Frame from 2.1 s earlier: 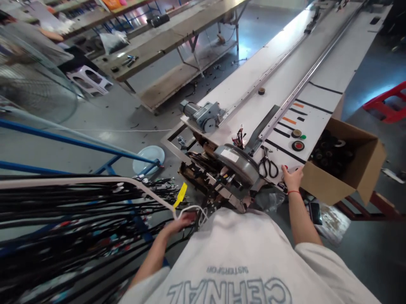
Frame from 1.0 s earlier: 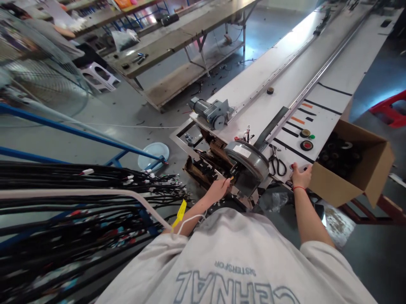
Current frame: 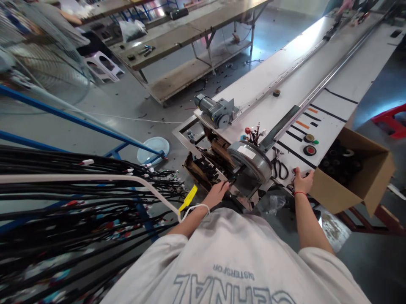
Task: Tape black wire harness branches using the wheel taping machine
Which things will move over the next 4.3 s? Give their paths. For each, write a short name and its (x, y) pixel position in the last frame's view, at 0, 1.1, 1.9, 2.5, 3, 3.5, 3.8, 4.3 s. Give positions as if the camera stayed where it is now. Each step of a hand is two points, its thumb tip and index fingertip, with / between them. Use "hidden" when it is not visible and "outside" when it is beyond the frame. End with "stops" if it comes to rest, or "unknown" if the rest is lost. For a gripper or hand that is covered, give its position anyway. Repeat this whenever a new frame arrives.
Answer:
black wire harness: (230, 182) (231, 171) (226, 184) (232, 181) (233, 177) (245, 181) (239, 178) (226, 188)
left hand: (229, 182)/(227, 190) (226, 164)/(230, 168) (219, 192)/(219, 199) (229, 178)/(232, 186) (232, 176)/(225, 163) (252, 186)/(253, 190) (244, 184)/(239, 186) (226, 202)/(223, 204)

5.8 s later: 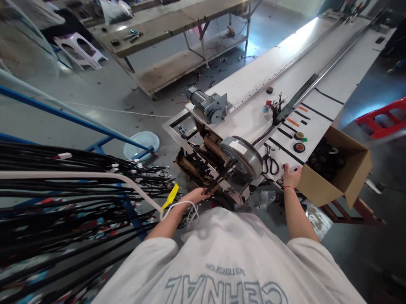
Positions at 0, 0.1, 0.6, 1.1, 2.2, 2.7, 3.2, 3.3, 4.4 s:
black wire harness: (214, 183) (215, 184) (219, 179) (226, 176) (259, 134) (265, 130) (234, 173) (236, 172) (226, 175)
black scissors: (270, 161) (270, 161) (270, 161) (270, 161) (271, 167) (236, 193) (271, 168) stops
left hand: (212, 197)/(208, 197) (208, 198)/(204, 199) (214, 188)/(213, 192) (225, 178)/(223, 184) (228, 158)/(223, 153) (216, 154)/(211, 150) (233, 167)/(238, 168) (238, 166)/(242, 172) (229, 177)/(226, 176)
right hand: (286, 164)/(300, 167) (286, 164)/(300, 167) (287, 165)/(299, 168) (288, 165)/(299, 168) (265, 172)/(266, 173) (232, 179)/(234, 198) (270, 170)/(271, 169) (279, 161)/(280, 159) (295, 143)/(302, 144)

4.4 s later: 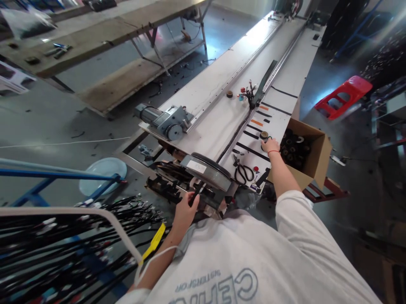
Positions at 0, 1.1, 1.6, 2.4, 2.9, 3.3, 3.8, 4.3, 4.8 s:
black wire harness: (194, 195) (190, 189) (191, 188) (194, 199) (187, 208) (190, 201) (196, 200) (185, 209) (194, 194)
left hand: (197, 196)/(195, 195) (184, 189)/(189, 194) (186, 189)/(190, 194) (194, 211)/(192, 216) (188, 214)/(189, 216) (193, 205)/(193, 207) (196, 207)/(195, 210) (182, 217)/(183, 224) (195, 198)/(195, 206)
right hand: (262, 141)/(269, 141) (198, 198)/(195, 187) (199, 189)/(197, 184) (245, 167)/(253, 160) (256, 164)/(270, 167) stops

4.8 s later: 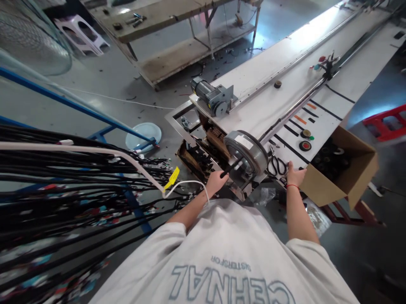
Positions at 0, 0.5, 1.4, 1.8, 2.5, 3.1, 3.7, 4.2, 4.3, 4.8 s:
black wire harness: (227, 171) (226, 174) (221, 176) (226, 171) (228, 163) (222, 176) (223, 172) (224, 170) (224, 172) (226, 173)
left hand: (227, 174)/(226, 181) (224, 181)/(223, 183) (223, 180)/(220, 185) (230, 173)/(227, 177) (220, 155)/(219, 154) (222, 185)/(219, 187) (223, 175)/(222, 180) (227, 172)/(225, 176) (226, 174)/(222, 178) (224, 169)/(228, 178)

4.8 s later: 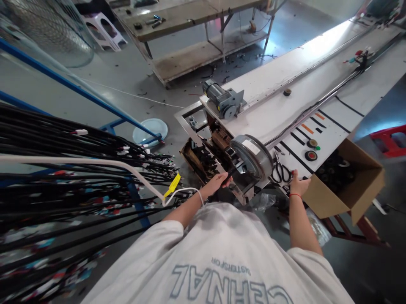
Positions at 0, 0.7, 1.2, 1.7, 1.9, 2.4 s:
black wire harness: (230, 175) (224, 181) (228, 178) (232, 175) (226, 178) (228, 174)
left hand: (228, 171)/(232, 181) (219, 192)/(215, 197) (222, 185)/(217, 193) (231, 173)/(226, 181) (228, 186)/(224, 189) (227, 179)/(226, 181)

